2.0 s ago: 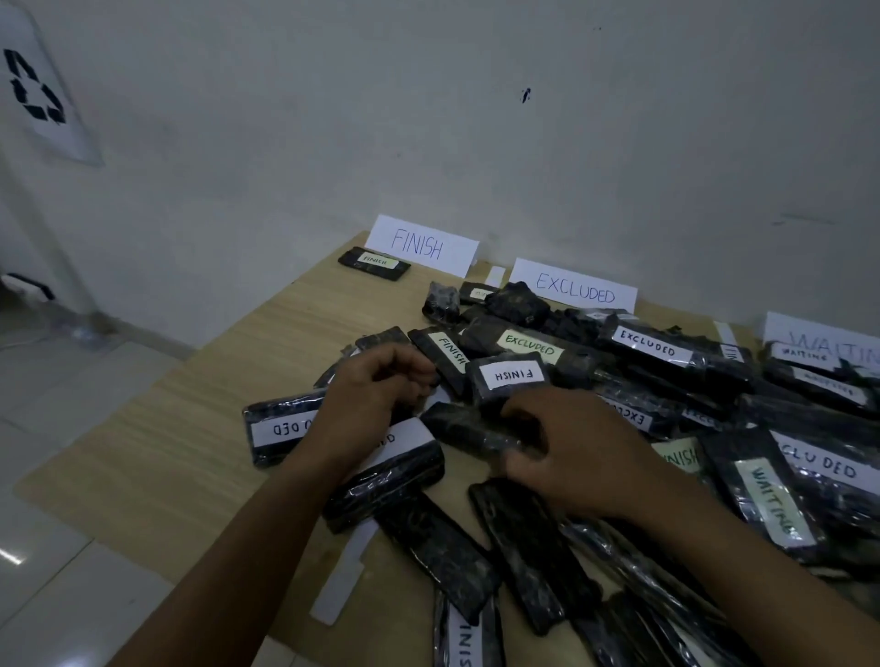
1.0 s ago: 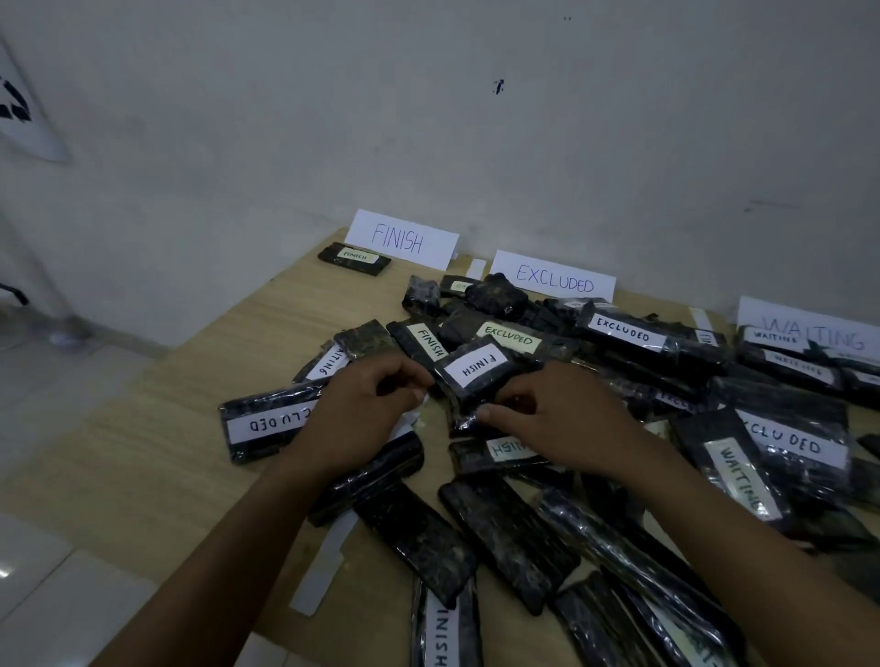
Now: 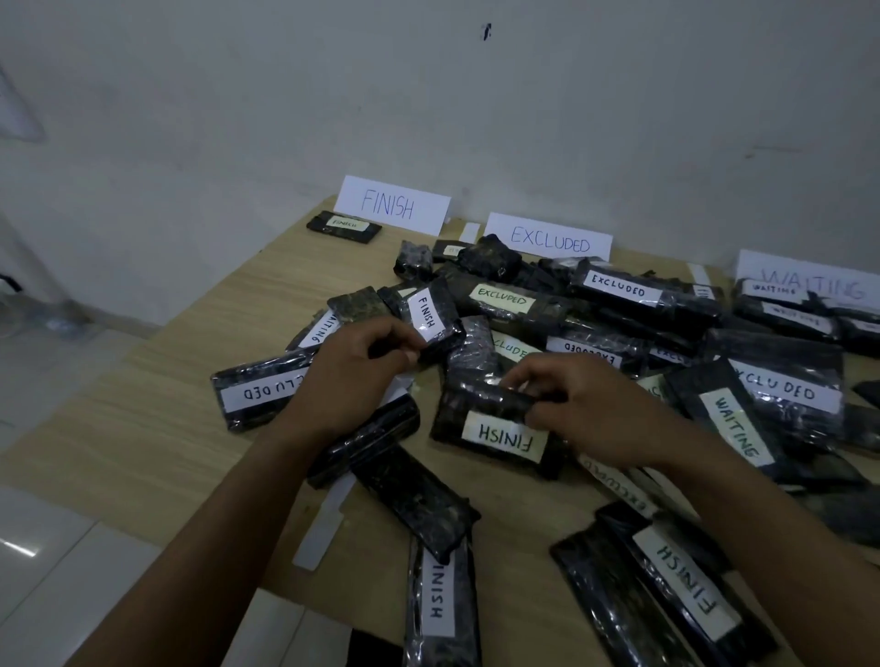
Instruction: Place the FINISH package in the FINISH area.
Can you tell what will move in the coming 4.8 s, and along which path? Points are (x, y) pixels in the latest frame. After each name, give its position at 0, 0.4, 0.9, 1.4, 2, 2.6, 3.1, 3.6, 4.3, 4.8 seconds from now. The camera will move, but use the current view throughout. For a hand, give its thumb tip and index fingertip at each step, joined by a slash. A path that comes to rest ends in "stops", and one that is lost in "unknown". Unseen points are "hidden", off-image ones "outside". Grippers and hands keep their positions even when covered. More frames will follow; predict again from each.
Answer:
black package with pale yellow FINISH label: (500, 429) (513, 397) (512, 418) (512, 418) (533, 413) (388, 253) (310, 244) (323, 248) stops
black ON PROGRESS package: (415, 498) (415, 498) (415, 492) (509, 385) (588, 365) hidden hidden hidden (587, 380) (587, 380)
long black package with white FINISH label: (441, 598) (441, 598) (441, 598) (441, 598) (441, 598) (441, 598) (441, 598) (441, 598) (441, 598) (454, 496)
left hand: (408, 348)/(425, 343) (408, 350)/(423, 344) (404, 348)/(419, 342) (419, 349)/(435, 344) (516, 443)/(511, 370) (382, 277)/(356, 250) (295, 232)/(262, 226) (312, 233)/(266, 235) (459, 445)/(454, 424) (469, 491)/(489, 425)
right hand: (517, 411)/(497, 393) (529, 373)/(513, 348) (409, 560)/(403, 469) (543, 379)/(521, 362) (623, 361)/(623, 343) (507, 311)/(508, 292) (456, 297)/(454, 286) (461, 301)/(457, 287) (489, 447)/(477, 422) (526, 393)/(518, 381)

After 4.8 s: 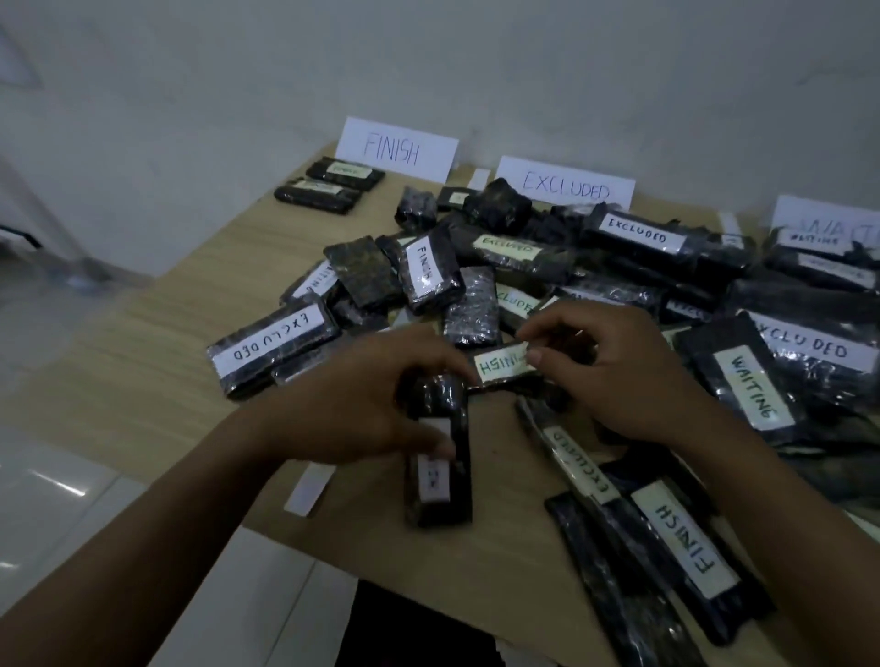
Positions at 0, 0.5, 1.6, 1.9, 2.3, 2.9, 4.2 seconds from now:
black ON PROGRESS package: (594, 337) (594, 337) (594, 337) (594, 337) (594, 337) outside outside
long black package with white FINISH label: (439, 451) (380, 156) (417, 188) stops
left hand: (460, 448)/(484, 381) (354, 149)/(352, 129) (434, 200)/(429, 206) (433, 194)/(432, 200) (544, 217)/(546, 213) (688, 248)/(691, 248) outside
right hand: (527, 350)/(519, 336) (489, 266)/(493, 247) (547, 243)/(541, 213) (583, 227)/(568, 220) (636, 319)/(652, 315) outside outside

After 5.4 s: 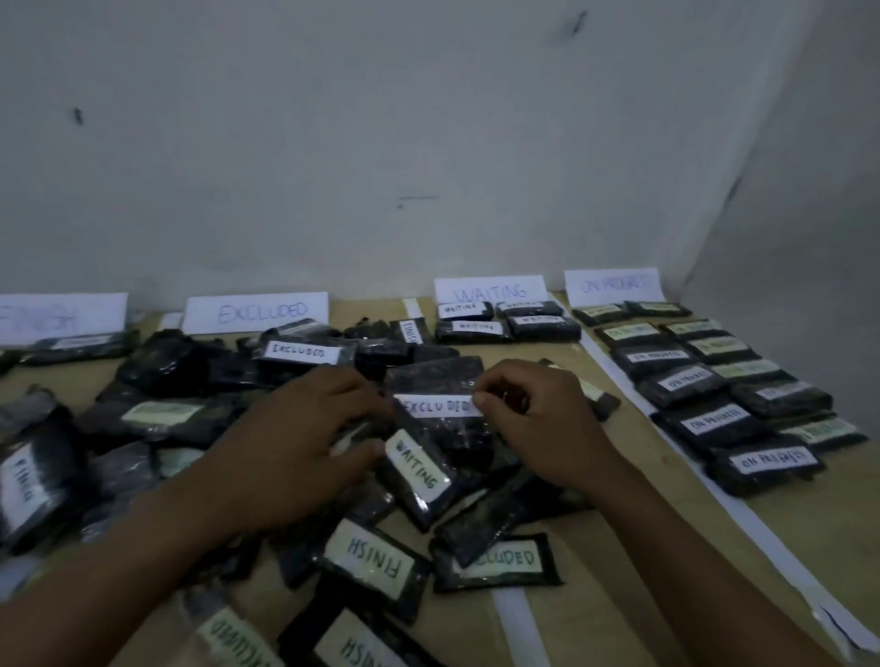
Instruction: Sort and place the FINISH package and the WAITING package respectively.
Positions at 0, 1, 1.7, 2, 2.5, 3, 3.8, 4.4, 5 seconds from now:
black package with green FINISH label: (167, 559) (167, 559) (167, 559) (167, 559) (167, 559) (167, 559) (167, 559) (168, 558) (110, 481)
small black package with white FINISH label: (410, 333) hidden (326, 267) (88, 332) (42, 382) (43, 373) (59, 373) stops
left hand: (388, 438)/(401, 414) (236, 457)/(251, 432) (167, 421)/(176, 399) outside outside/(4, 459) outside/(3, 457) outside (116, 482)/(133, 469) (50, 460)/(46, 447)
right hand: (477, 393)/(475, 395) (401, 328)/(417, 326) (329, 264)/(329, 240) (90, 329)/(66, 307) (53, 369)/(49, 364) (66, 373)/(49, 367) (16, 424)/outside (174, 567)/(188, 473) (91, 449)/(81, 408)

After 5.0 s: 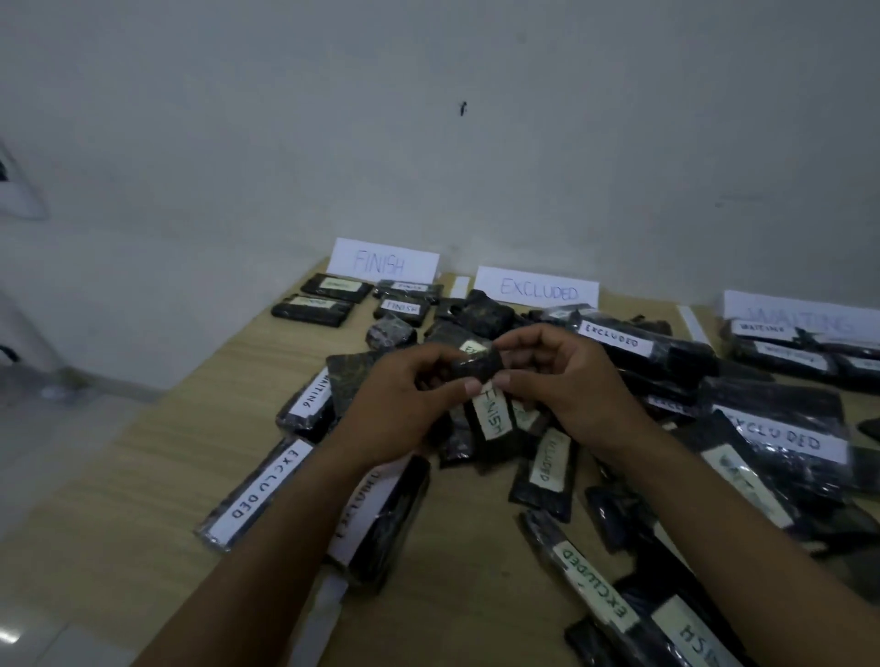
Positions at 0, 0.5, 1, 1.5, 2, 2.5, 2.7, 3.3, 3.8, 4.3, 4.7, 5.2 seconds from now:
black package with green FINISH label: (490, 406) (291, 325) (311, 331) (306, 327) stops
wide black package with pale FINISH label: (689, 634) (689, 634) (689, 634) (689, 634) (689, 634) (689, 634) (689, 634) (769, 575) (666, 438) (307, 319) (284, 354) (301, 345)
left hand: (476, 378)/(479, 368) (262, 309)/(250, 313) (317, 331)/(303, 322) (306, 327)/(292, 316) (426, 328)/(431, 324) (714, 491)/(714, 481) (719, 531)/(718, 517) (696, 486)/(707, 493) (648, 421)/(661, 388) (290, 317)/(265, 303) (267, 351)/(244, 338) (273, 337)/(272, 322)
right hand: (496, 378)/(497, 345) (467, 407)/(470, 385) (469, 406)/(469, 384) (469, 408)/(467, 381) (523, 417)/(515, 394) (770, 577)/(783, 562) outside/(796, 634) (834, 597)/(819, 555) (687, 407)/(693, 380) (519, 442)/(522, 406) (517, 461)/(519, 426) (520, 453)/(514, 416)

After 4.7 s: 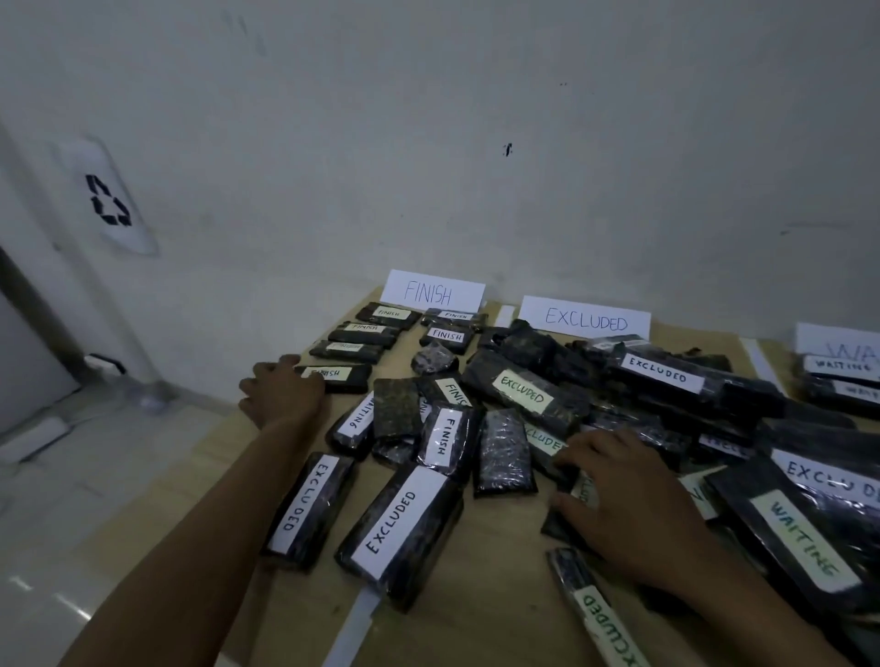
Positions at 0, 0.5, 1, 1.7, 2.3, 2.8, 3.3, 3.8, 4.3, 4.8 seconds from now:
black package with pale green FINISH label: hidden hidden hidden (822, 649) (466, 387) (308, 385) (316, 384) (325, 384) (318, 391) (318, 391)
left hand: (317, 372)/(298, 360) (323, 360)/(323, 345) (485, 371)/(481, 366) outside/(862, 609) (431, 367)/(425, 349) (282, 373)/(270, 368) (349, 384)/(336, 364) (346, 373)/(340, 362) (562, 426)/(565, 425) (690, 523)/(696, 504)
right hand: (546, 492)/(549, 456) (548, 483)/(544, 445) (652, 513)/(640, 489) outside (643, 495)/(617, 476) (546, 474)/(525, 461) (545, 475)/(526, 457) (554, 476)/(536, 468) (731, 523)/(707, 500) (788, 567)/(823, 520)

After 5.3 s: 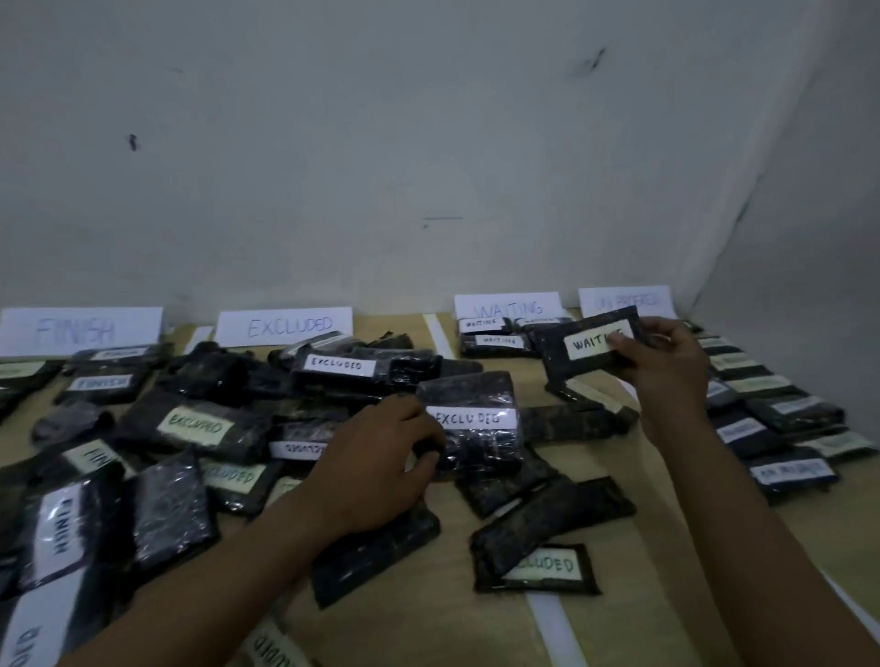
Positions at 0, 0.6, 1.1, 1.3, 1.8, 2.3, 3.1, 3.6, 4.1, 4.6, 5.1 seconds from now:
black package with green WAITING label: (593, 344) (580, 370) (569, 375) (572, 379) (572, 379) (572, 379) hidden hidden hidden hidden hidden
shiny black package with green FINISH label: (371, 474) (371, 474) (371, 474) (371, 474) (361, 483) (358, 482) outside outside outside outside outside
left hand: (439, 451)/(443, 445) (429, 469)/(438, 458) (429, 464)/(436, 463) (400, 437)/(411, 438) (238, 481)/(248, 478) (268, 498)/(265, 483) outside outside outside outside outside
right hand: (607, 339)/(630, 325) (596, 364)/(605, 372) (581, 362)/(592, 361) (509, 395)/(513, 399) (371, 453)/(360, 439) (371, 479)/(365, 454) (148, 510)/(151, 456) (145, 558)/(145, 501) (142, 558)/(142, 507) (158, 558)/(150, 513) (161, 553)/(156, 508)

